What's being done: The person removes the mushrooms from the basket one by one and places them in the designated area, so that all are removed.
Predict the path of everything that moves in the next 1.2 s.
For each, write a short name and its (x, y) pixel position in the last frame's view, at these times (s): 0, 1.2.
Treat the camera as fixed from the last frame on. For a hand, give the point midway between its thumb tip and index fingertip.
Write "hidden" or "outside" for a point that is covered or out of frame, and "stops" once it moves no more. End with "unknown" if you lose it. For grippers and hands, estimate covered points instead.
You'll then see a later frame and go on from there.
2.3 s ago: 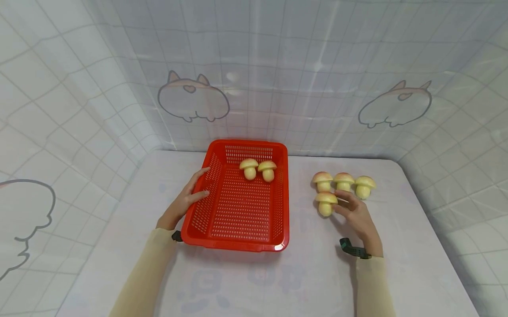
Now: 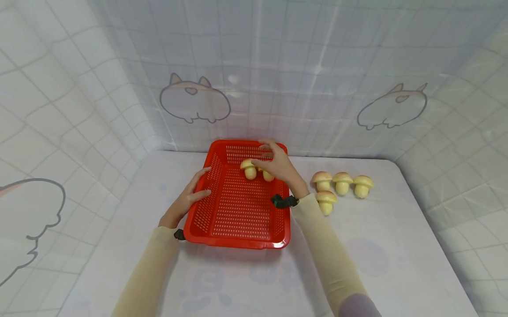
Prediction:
right hand: (248, 151) (235, 158)

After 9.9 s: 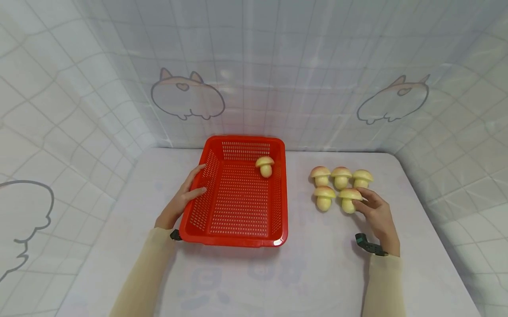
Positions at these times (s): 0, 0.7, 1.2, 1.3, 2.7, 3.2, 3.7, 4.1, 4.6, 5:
right hand: (349, 196) (346, 195) (347, 195) (347, 195) (347, 195) (347, 195) (354, 192) (364, 182) (348, 173) (320, 165)

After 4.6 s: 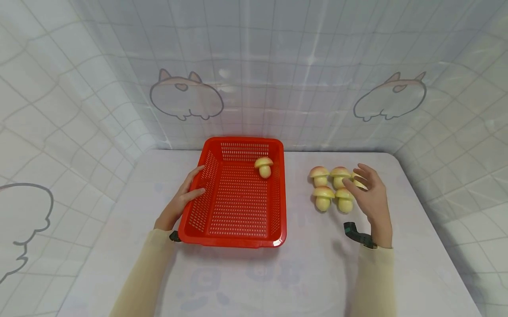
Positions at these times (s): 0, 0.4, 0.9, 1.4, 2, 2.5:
right hand: (347, 172) (319, 165) (286, 157) (257, 156) (243, 155) (243, 153)

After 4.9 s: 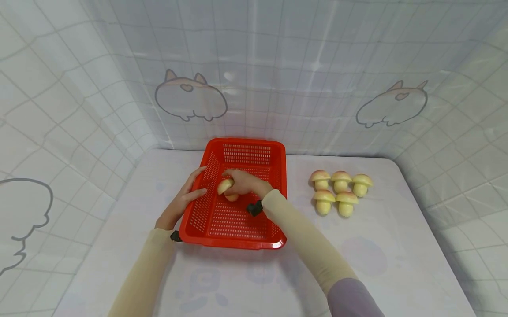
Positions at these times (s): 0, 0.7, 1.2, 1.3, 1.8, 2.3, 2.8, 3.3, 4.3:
yellow toy mushroom with reddish cap: (228, 188) (225, 188) (224, 188) (224, 188) (225, 186) (225, 186) (225, 186) (225, 186) (235, 174)
right hand: (215, 186) (212, 182) (212, 183) (212, 183) (212, 184) (212, 184) (212, 185) (212, 184) (223, 171)

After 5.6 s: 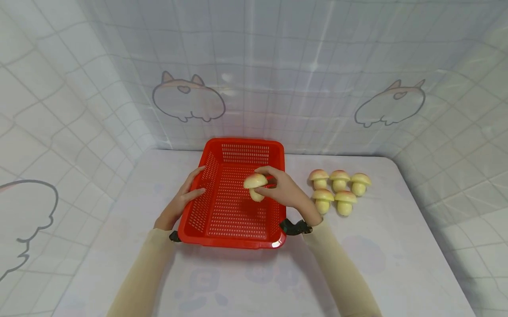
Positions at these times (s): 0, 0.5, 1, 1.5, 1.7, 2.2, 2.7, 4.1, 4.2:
yellow toy mushroom with reddish cap: (256, 186) (265, 186) (280, 186) (294, 188) (302, 188) (329, 186) (347, 184) (374, 194) (376, 196)
right hand: (247, 182) (258, 181) (274, 182) (290, 185) (299, 184) (326, 183) (349, 181) (374, 193) (375, 195)

